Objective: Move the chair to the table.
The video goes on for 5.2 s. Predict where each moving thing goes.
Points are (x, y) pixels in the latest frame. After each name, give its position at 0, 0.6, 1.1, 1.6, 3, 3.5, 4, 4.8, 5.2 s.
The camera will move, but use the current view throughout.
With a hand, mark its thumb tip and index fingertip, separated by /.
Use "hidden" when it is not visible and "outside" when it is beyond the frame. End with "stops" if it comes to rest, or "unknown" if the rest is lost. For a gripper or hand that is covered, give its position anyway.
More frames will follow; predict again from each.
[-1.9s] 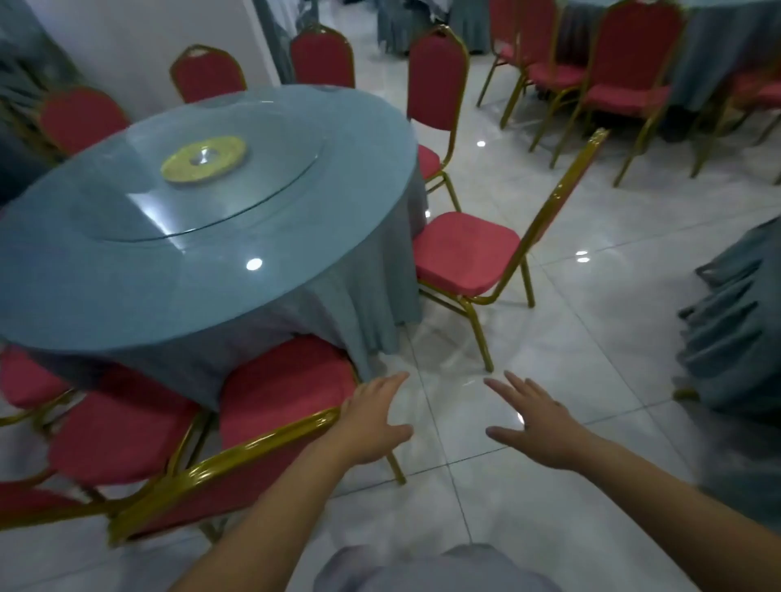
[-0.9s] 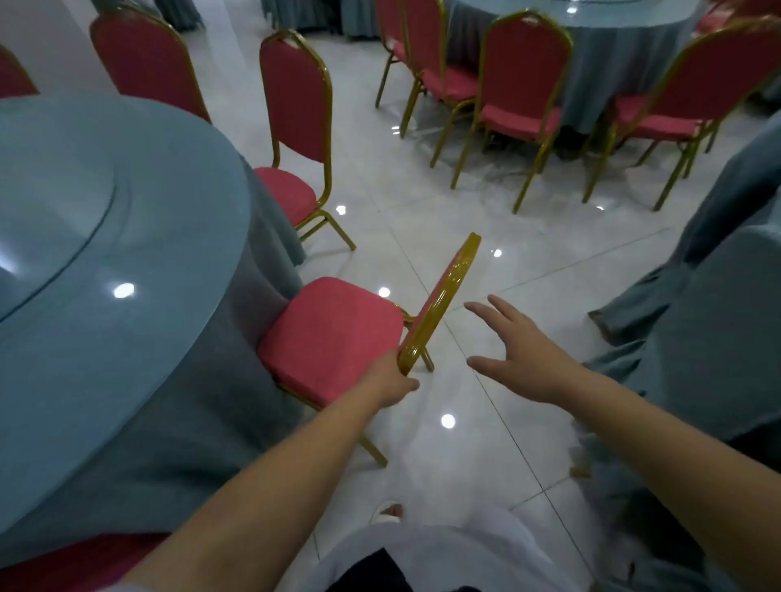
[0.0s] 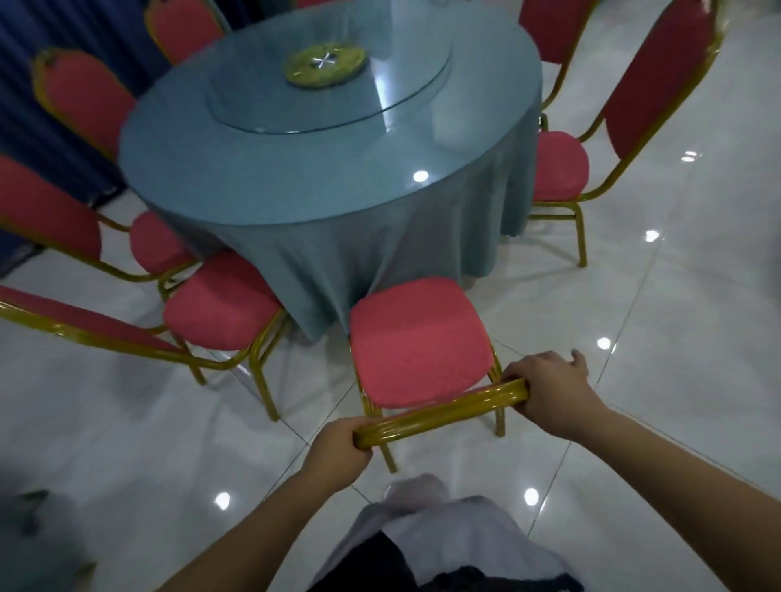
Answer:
red chair with gold frame: (425, 356) (390, 317) (387, 284) (405, 289) stops
red chair with gold frame: (580, 156) (580, 156) (580, 156) (580, 156) (609, 111) (676, 122) (688, 147) (618, 116) (636, 99)
left hand: (360, 450)/(387, 425) (362, 355)/(362, 342) (417, 242)/(412, 236) (600, 179)/(585, 155) (720, 58)/(694, 45) (750, 119)/(744, 114) (772, 163)/(756, 143) (663, 120)/(672, 105) (664, 128)/(665, 121)
right hand: (508, 393)/(505, 391) (453, 309)/(444, 312) (459, 268)/(457, 239) (681, 163)/(689, 141) outside outside/(769, 54) outside/(773, 111) (688, 68)/(685, 75) (690, 67)/(683, 77)

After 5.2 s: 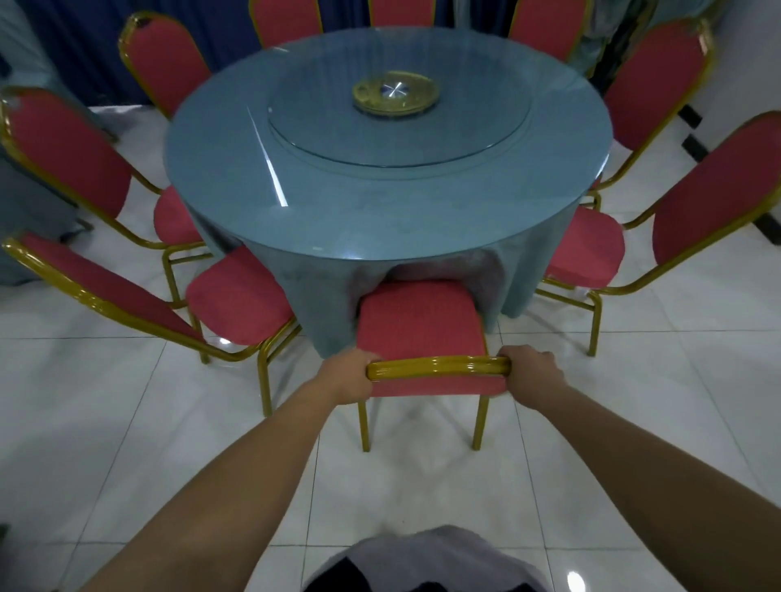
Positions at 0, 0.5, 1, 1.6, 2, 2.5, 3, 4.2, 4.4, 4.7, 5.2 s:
red chair with gold frame: (423, 338) (451, 345) (422, 347) (422, 347) hidden hidden hidden hidden hidden hidden hidden
left hand: (366, 385)/(384, 382) (367, 397)/(366, 357) (288, 550)/(255, 487) outside outside outside unknown
right hand: (515, 370)/(499, 371) (502, 398)/(486, 360) (342, 433)/(318, 398) outside outside outside unknown

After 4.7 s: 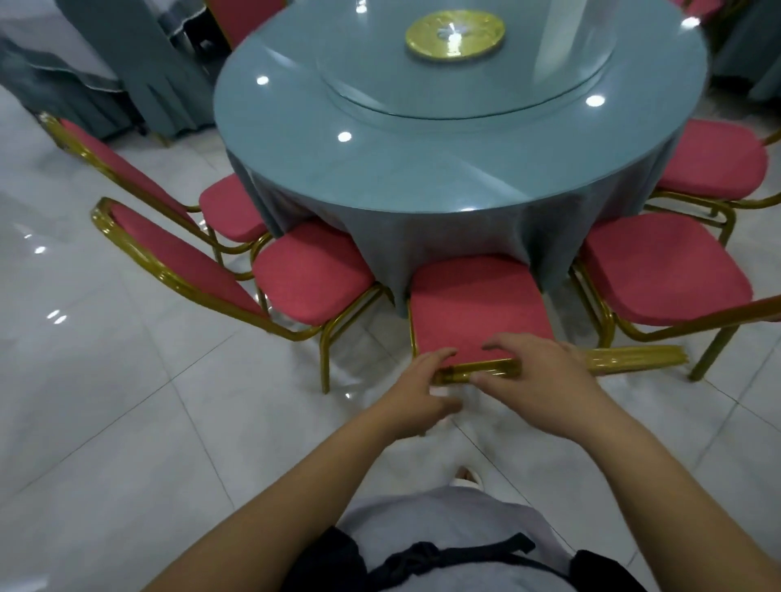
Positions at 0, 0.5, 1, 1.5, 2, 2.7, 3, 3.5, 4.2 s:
red chair with gold frame: (486, 317) (439, 319) stops
red chair with gold frame: (220, 210) (220, 210) (220, 210) (220, 210) (220, 210) (220, 210) (220, 210) (220, 210) (227, 189)
left hand: (461, 401)/(454, 348) (155, 435)/(148, 390) (72, 311)/(63, 269) (91, 234)/(102, 193) (110, 216)/(119, 223) (108, 219)/(112, 226) (122, 201)/(122, 202) (55, 158)/(69, 128) (80, 125)/(87, 126)
right hand: (468, 370)/(476, 340) (197, 451)/(213, 418) (108, 324)/(130, 277) (113, 262)/(136, 228) (127, 259)/(134, 261) (114, 260)/(122, 265) (126, 239)/(137, 228) (56, 153)/(89, 142) (87, 149)/(109, 134)

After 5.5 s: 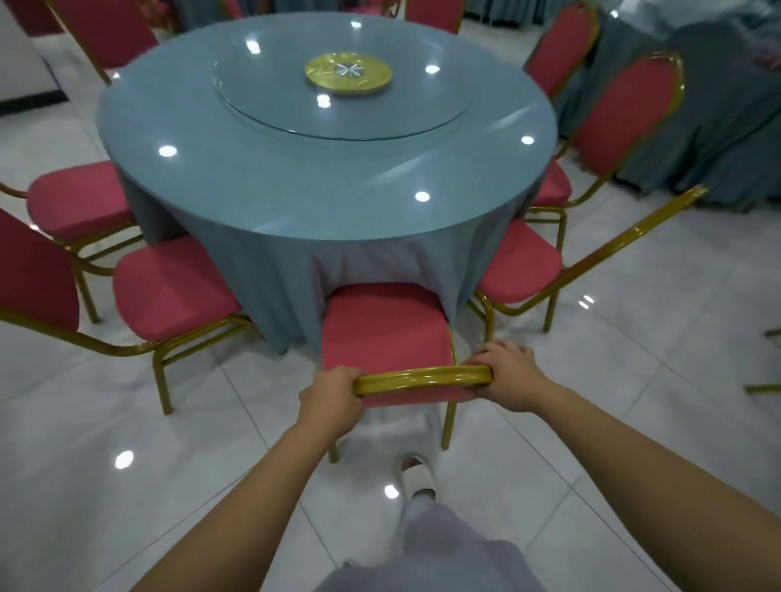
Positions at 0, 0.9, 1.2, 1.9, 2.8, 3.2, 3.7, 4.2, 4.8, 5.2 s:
red chair with gold frame: (531, 269) (531, 269) (531, 269) (542, 261) (549, 287) stops
red chair with gold frame: (390, 348) (386, 316) (385, 313) (384, 320) (385, 325) (389, 326) (377, 331) (367, 334) (369, 332) (400, 323)
left hand: (345, 400)/(363, 401) (377, 322)/(376, 302) (398, 312)/(413, 309) (447, 311)/(450, 308) (446, 320)/(455, 327) (338, 347)/(359, 314) (318, 360)/(326, 361) (290, 370)/(317, 365) (274, 361)/(289, 364) (222, 380)/(228, 334)
right hand: (464, 389)/(460, 375) (474, 299)/(477, 280) (609, 273)/(601, 248) (613, 259)/(611, 254) (575, 305)/(564, 293) (455, 341)/(440, 324) (450, 353)/(443, 360) (391, 368)/(396, 366) (382, 360)/(388, 362) (218, 342)/(254, 309)

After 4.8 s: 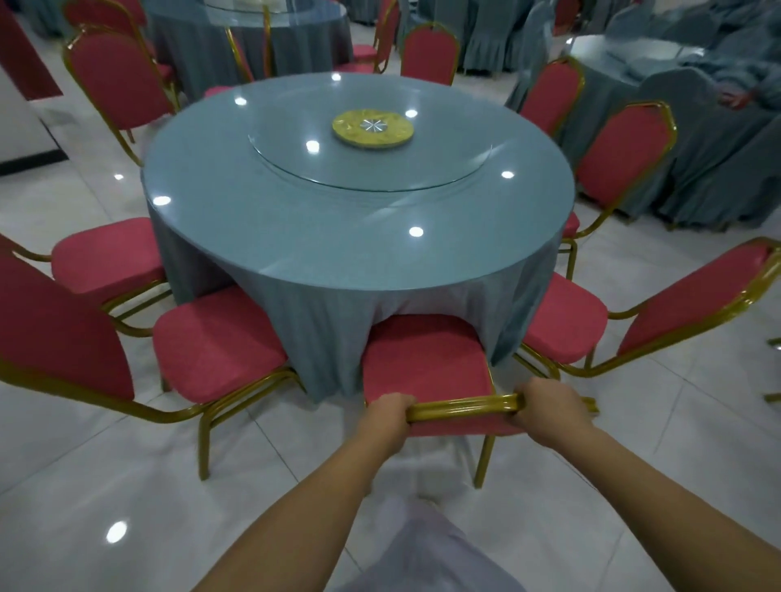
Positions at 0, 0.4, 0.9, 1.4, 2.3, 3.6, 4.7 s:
red chair with gold frame: (433, 376) (418, 390) stops
red chair with gold frame: (193, 352) (193, 352) (193, 352) (208, 341) (209, 389) (249, 342) (251, 354)
left hand: (399, 421)/(415, 422) (357, 446)/(350, 397) (56, 413)/(69, 387) outside outside (45, 301)/(41, 295) outside
right hand: (513, 412)/(521, 413) (372, 410)/(385, 370) (157, 399)/(165, 367) outside outside (87, 344)/(85, 349) outside

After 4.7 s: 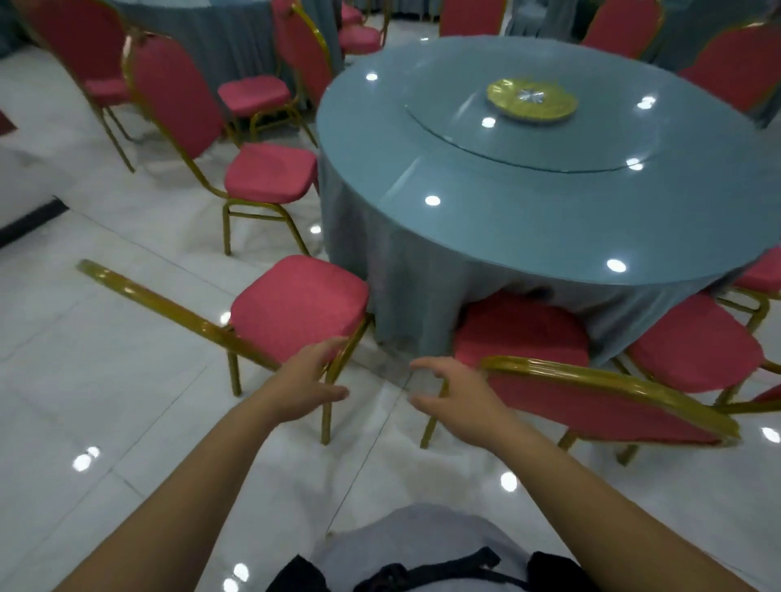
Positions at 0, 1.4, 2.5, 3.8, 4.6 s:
red chair with gold frame: (283, 315) (286, 317) (345, 275) (418, 332) (418, 332)
left hand: (350, 391)/(349, 336) (116, 281)/(139, 271) (220, 196)/(223, 194) (131, 129)/(145, 123) (99, 46)/(108, 29)
right hand: (408, 394)/(410, 361) (148, 306)/(164, 289) (241, 219)/(255, 222) (157, 135)/(177, 132) (129, 58)/(153, 54)

